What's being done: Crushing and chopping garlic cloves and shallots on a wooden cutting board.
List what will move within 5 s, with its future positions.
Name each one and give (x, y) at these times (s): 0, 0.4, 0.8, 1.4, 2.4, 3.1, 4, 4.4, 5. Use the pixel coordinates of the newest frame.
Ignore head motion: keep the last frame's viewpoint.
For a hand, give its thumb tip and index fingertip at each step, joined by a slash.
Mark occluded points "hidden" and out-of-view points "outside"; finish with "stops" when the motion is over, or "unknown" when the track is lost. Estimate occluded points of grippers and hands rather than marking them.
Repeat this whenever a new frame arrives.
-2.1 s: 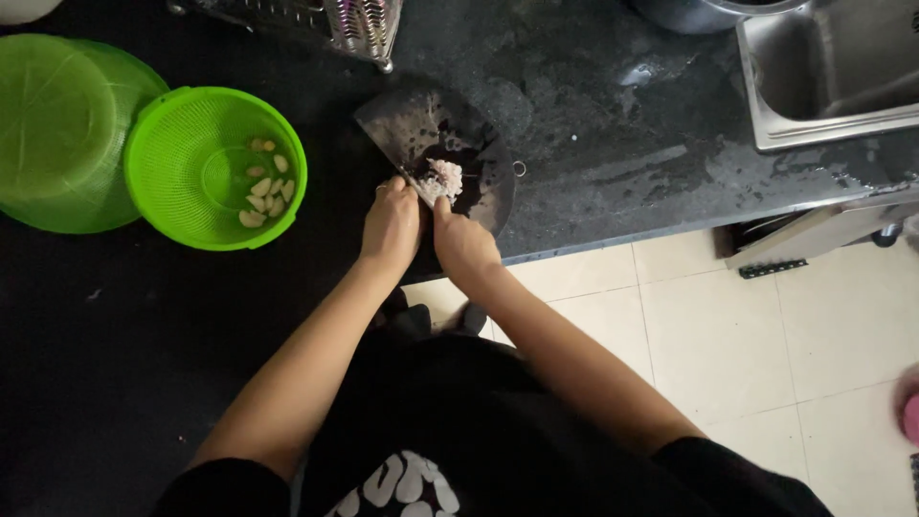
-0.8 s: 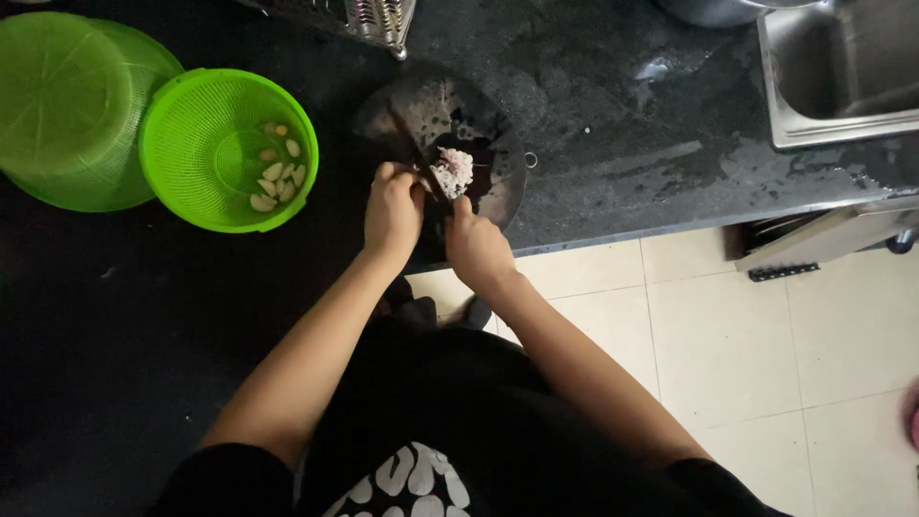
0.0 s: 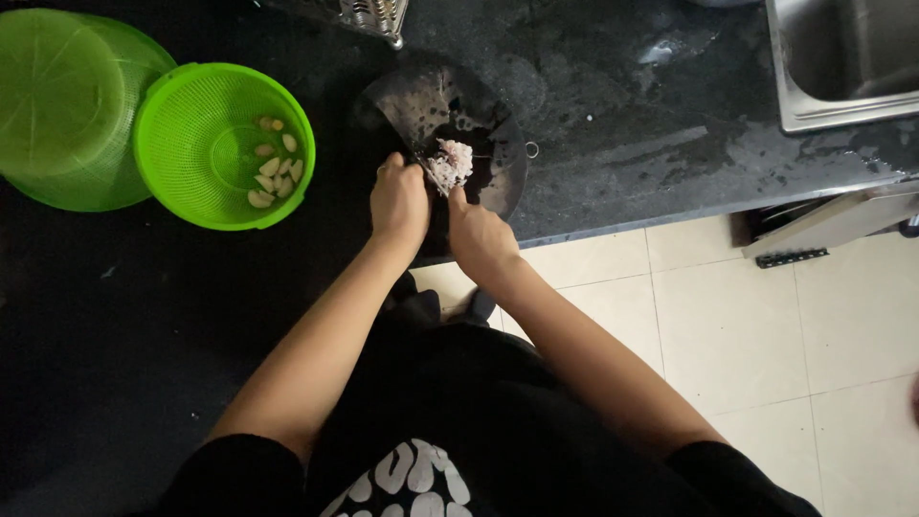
cleaver with wooden handle: (435, 187) (433, 186) (435, 188) (449, 179) (424, 197) (453, 189) (487, 188) (509, 192) (572, 227)
pile of chopped shallot: (451, 164) (451, 164) (451, 164) (451, 164) (451, 164) (468, 152) (479, 144) stops
left hand: (415, 179)/(414, 186) (414, 183)/(415, 190) (415, 185)/(418, 190) (408, 182)/(415, 191) (387, 216)/(385, 191) (400, 216)/(401, 183) (476, 206)/(524, 175) (468, 181)/(522, 157) (452, 163)/(501, 137)
right hand: (468, 224)/(459, 198) (459, 219)/(454, 191) (460, 215)/(453, 185) (457, 198)/(470, 183) (429, 211)/(439, 206) (452, 195)/(465, 191) (487, 218)/(522, 197) (506, 224)/(537, 202) (566, 262)/(599, 236)

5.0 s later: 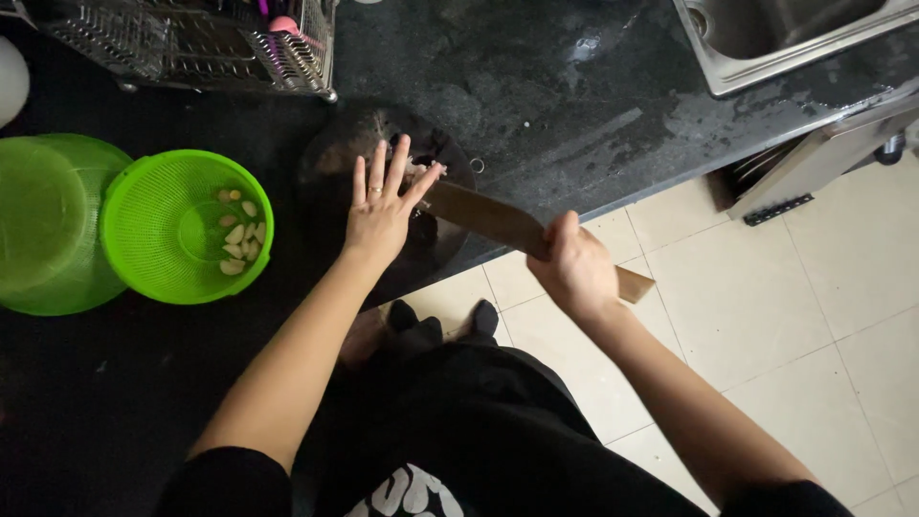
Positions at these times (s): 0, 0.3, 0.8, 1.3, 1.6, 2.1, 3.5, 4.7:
cleaver with wooden handle: (526, 234) (566, 199) (487, 210) (509, 219) (475, 240) (478, 225) (447, 237) (410, 250)
left hand: (402, 198)/(439, 165) (400, 208)/(424, 157) (443, 212)/(476, 186) (408, 223)/(402, 154) (398, 218)/(406, 148) (380, 209)/(375, 156) (264, 239)/(250, 232) (350, 95)/(278, 47)
right hand: (529, 268)/(553, 237) (581, 229)/(590, 217) (493, 217)/(484, 220) (517, 234)/(517, 240) (489, 264)/(486, 247) (491, 249)/(485, 227) (464, 269)/(468, 257) (427, 280)/(418, 251)

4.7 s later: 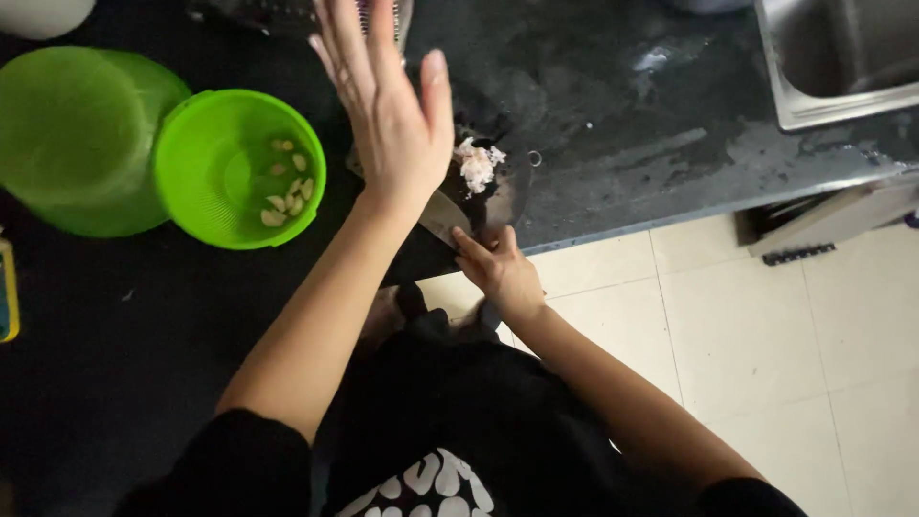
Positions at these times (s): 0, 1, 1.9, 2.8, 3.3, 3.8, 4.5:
cleaver with wooden handle: (451, 228) (467, 219) (453, 229) (481, 227) (460, 236) (455, 244) (462, 241)
peeled garlic clove: hidden (431, 201) (411, 188) (421, 170) stops
left hand: (439, 57)/outside (439, 229)/(423, 196) (411, 201)/(409, 197) (286, 194)/(286, 208) (422, 244)/(392, 215) (463, 121)/(410, 71) (488, 148)/(461, 98)
right hand: (462, 261)/(459, 230) (482, 238)/(472, 230) (466, 249)/(463, 235) (495, 258)/(489, 248) (478, 276)/(473, 250) stops

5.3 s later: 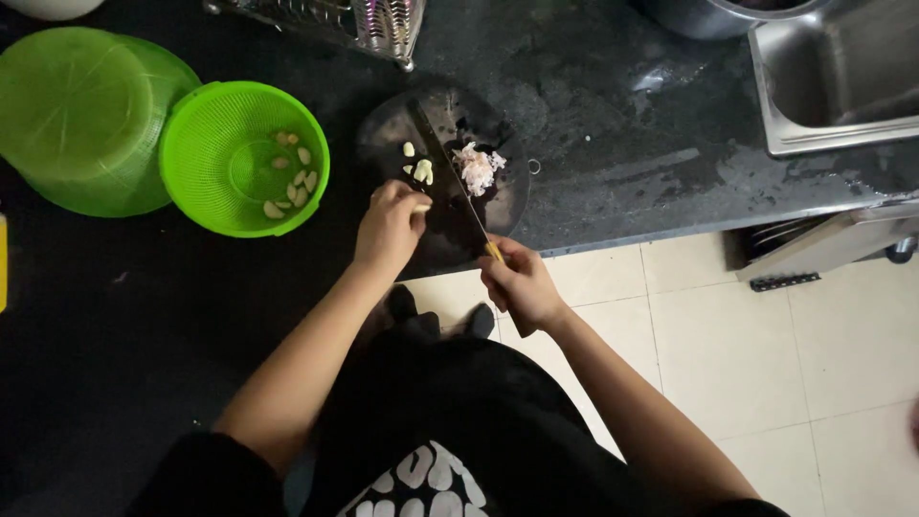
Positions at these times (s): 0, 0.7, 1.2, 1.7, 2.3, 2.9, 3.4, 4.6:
cleaver with wooden handle: (474, 218) (473, 227) (467, 239) (448, 237) (445, 247) (448, 248) (464, 226) (453, 248)
peeled garlic clove: (273, 210) (274, 202) (275, 198) (408, 226) hidden hidden (418, 224) hidden
left hand: (420, 218)/(426, 206) (286, 168)/(286, 159) (285, 208)/(275, 195) (409, 234)/(386, 216) (478, 161)/(448, 110) (465, 163)/(433, 114) (384, 176)/(383, 158) (300, 195)/(289, 184)
right hand: (484, 263)/(477, 240) (487, 269)/(478, 248) (484, 276)/(474, 255) (462, 278)/(461, 249) (466, 283)/(459, 256) (467, 283)/(455, 251) (478, 249)/(468, 236) (467, 267)/(456, 257)

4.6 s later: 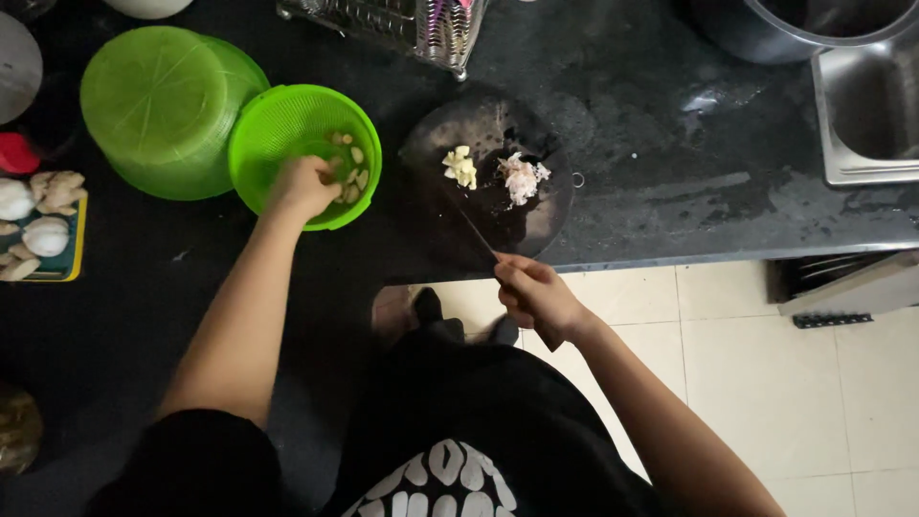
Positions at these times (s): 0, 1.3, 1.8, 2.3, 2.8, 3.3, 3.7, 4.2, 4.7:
cleaver with wooden handle: (487, 247) (473, 247) (482, 250) (496, 247) (479, 236) (516, 220) (491, 251) (493, 252) (496, 243)
peeled garlic clove: (335, 188) hidden hidden hidden (449, 198) (461, 171) hidden hidden hidden
left hand: (342, 189)/(332, 178) (476, 107)/(431, 54) (510, 154)/(469, 107) (370, 117)/(337, 99) (399, 191)/(402, 179) (457, 181)/(458, 166) (322, 185)/(321, 200) (336, 189)/(326, 181) (331, 202)/(325, 191)
right hand: (499, 266)/(489, 257) (491, 280)/(489, 254) (492, 282)/(492, 254) (507, 278)/(497, 252) (488, 263)/(482, 264) (521, 249)/(516, 247) (506, 282)/(501, 276) (504, 287)/(507, 281) (500, 279)/(506, 263)

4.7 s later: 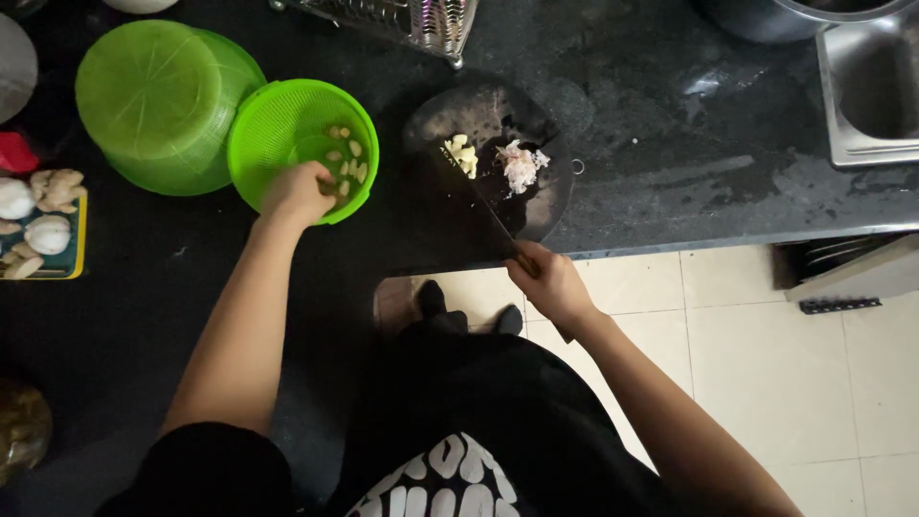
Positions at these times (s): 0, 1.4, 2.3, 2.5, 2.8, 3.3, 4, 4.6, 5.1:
cleaver with wooden handle: (501, 233) (485, 234) (482, 245) (486, 242) (483, 239) (505, 223) (538, 203) (508, 232) (507, 235)
peeled garlic clove: (326, 188) hidden hidden hidden hidden (454, 207) (469, 155) hidden hidden
left hand: (335, 194)/(329, 183) (436, 165)/(433, 152) (510, 167)/(474, 114) (513, 141)/(466, 87) (508, 156)/(475, 102) (453, 219)/(441, 188) (464, 163)/(464, 142) (363, 169)/(352, 166) (379, 171)/(376, 171)
right hand: (505, 269)/(511, 252) (504, 274)/(488, 246) (502, 284)/(483, 256) (503, 281)/(486, 250) (499, 280)/(485, 247) (513, 252)/(504, 253) (545, 245)/(541, 228) (523, 270)/(515, 254) (524, 274)/(514, 255)

